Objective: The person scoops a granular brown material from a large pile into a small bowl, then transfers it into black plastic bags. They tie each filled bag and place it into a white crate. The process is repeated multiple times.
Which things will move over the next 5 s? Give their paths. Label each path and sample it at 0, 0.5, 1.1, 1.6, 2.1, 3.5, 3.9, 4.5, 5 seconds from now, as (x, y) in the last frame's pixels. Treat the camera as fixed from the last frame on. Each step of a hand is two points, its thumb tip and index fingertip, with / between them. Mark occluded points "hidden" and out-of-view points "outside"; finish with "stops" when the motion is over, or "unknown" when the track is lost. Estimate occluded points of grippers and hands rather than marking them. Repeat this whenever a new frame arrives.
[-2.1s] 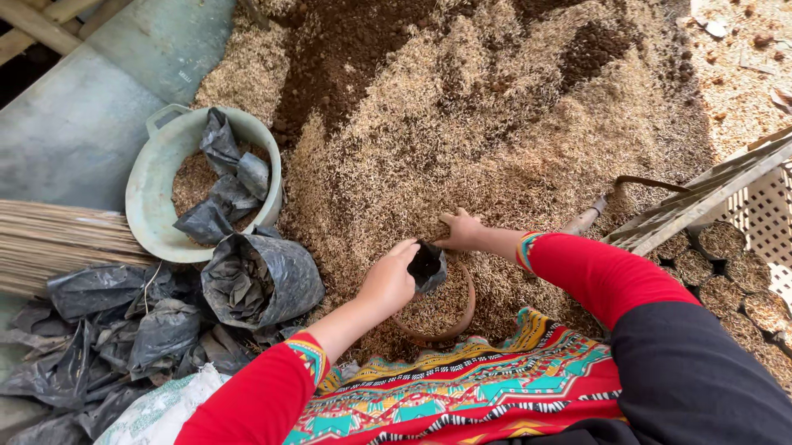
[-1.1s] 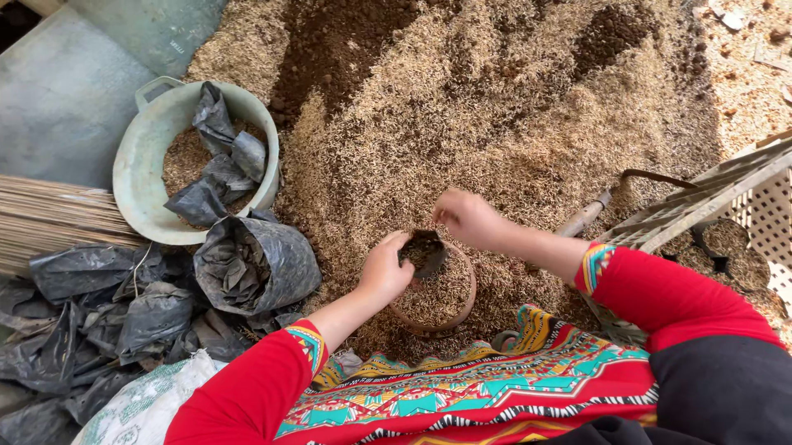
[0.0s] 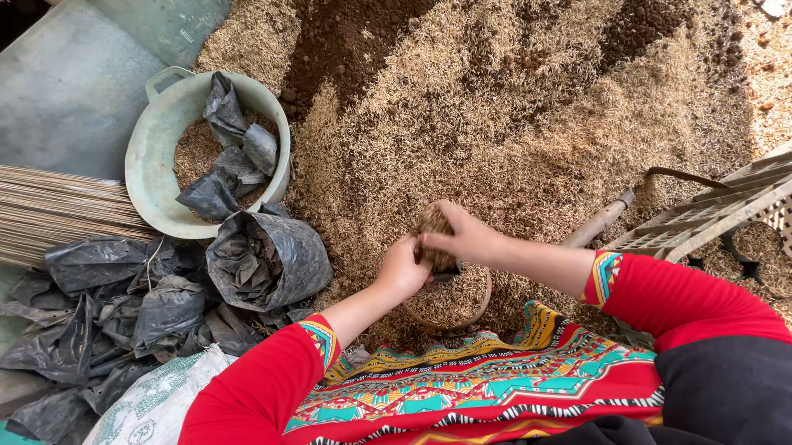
left hand: (425, 261)/(432, 246) (417, 264)/(427, 238) (448, 277)/(452, 261) (452, 282)/(460, 266) (448, 275)/(456, 261) (417, 264)/(444, 243) (420, 260)/(438, 242) (412, 255)/(420, 246) (425, 279)/(423, 267)
right hand: (430, 240)/(429, 224) (463, 280)/(459, 275) (481, 199)/(478, 188) (468, 190)/(459, 183) (475, 195)/(473, 190) (454, 209)/(460, 181) (461, 230)/(458, 219) (449, 262)/(421, 233) (509, 228)/(520, 217)

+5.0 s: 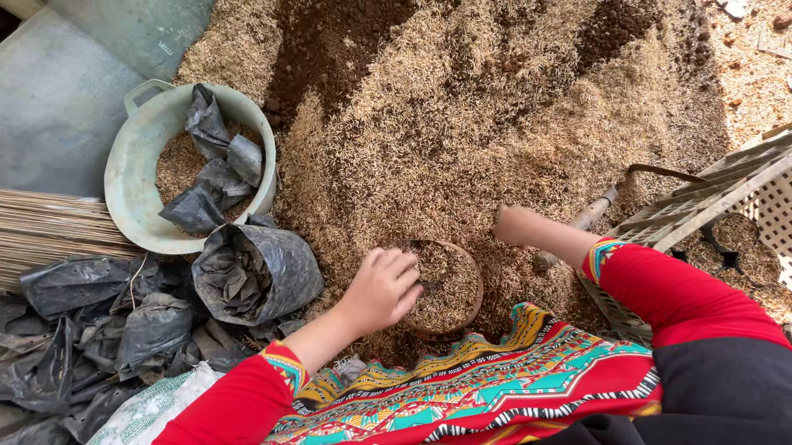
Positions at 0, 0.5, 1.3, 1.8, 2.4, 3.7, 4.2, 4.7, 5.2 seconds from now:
left hand: (415, 289)/(412, 276) (433, 293)/(430, 285) (402, 266)/(416, 250) (426, 304)/(431, 280) (427, 297)/(426, 279) (411, 296)/(424, 277) (412, 297)/(420, 286) (409, 296)/(420, 282) (416, 290)/(416, 282)
right hand: (497, 233)/(507, 221) (440, 242)/(449, 226) (435, 283)/(419, 273) (482, 215)/(488, 200) (456, 235)/(449, 233) (456, 223)/(457, 216) (478, 215)/(480, 208) (670, 116)/(679, 84) (506, 274)/(472, 248)

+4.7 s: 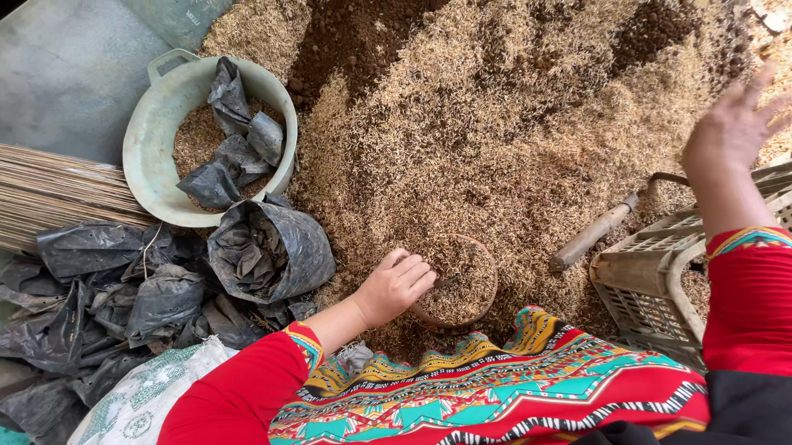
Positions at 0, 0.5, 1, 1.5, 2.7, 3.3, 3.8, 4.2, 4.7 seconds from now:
left hand: (422, 288)/(433, 275) (429, 283)/(429, 274) (420, 252)/(415, 250) (417, 255)/(416, 256) (420, 295)/(432, 276) (426, 257)/(427, 244) (440, 249)/(444, 241) (427, 298)/(436, 283) (429, 293)/(435, 283)
right hand: (703, 119)/(716, 86) (516, 271)/(484, 242) (459, 254)/(444, 242) (454, 276)/(429, 263) (461, 288)/(440, 273) (453, 270)/(439, 256) (467, 283)/(443, 271) (468, 294)/(446, 284) (477, 262)/(461, 261)

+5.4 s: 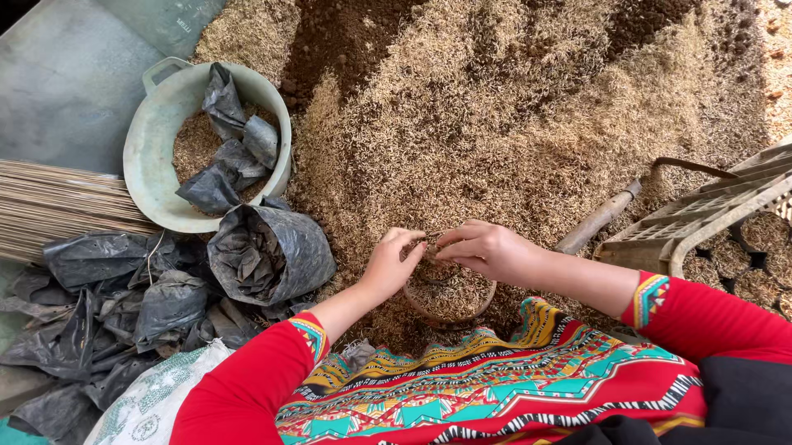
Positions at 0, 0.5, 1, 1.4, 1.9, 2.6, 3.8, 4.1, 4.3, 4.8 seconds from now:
small black plastic planting bag: (432, 261) (441, 266) (440, 262) (443, 259) (527, 217) outside hidden hidden hidden hidden
left hand: (421, 246)/(422, 234) (430, 246)/(430, 243) (429, 247)/(428, 245) (431, 244)/(432, 242) (487, 225)/(489, 209) (479, 259)/(483, 279) (473, 278)/(470, 301) stops
right hand: (458, 266)/(444, 259) (460, 265)/(440, 258) (457, 251)/(441, 240) (449, 250)/(447, 239) (547, 199)/(540, 202) outside (739, 186)/(753, 181) (721, 207)/(724, 192) (723, 209)/(722, 188) (745, 175)/(758, 171)

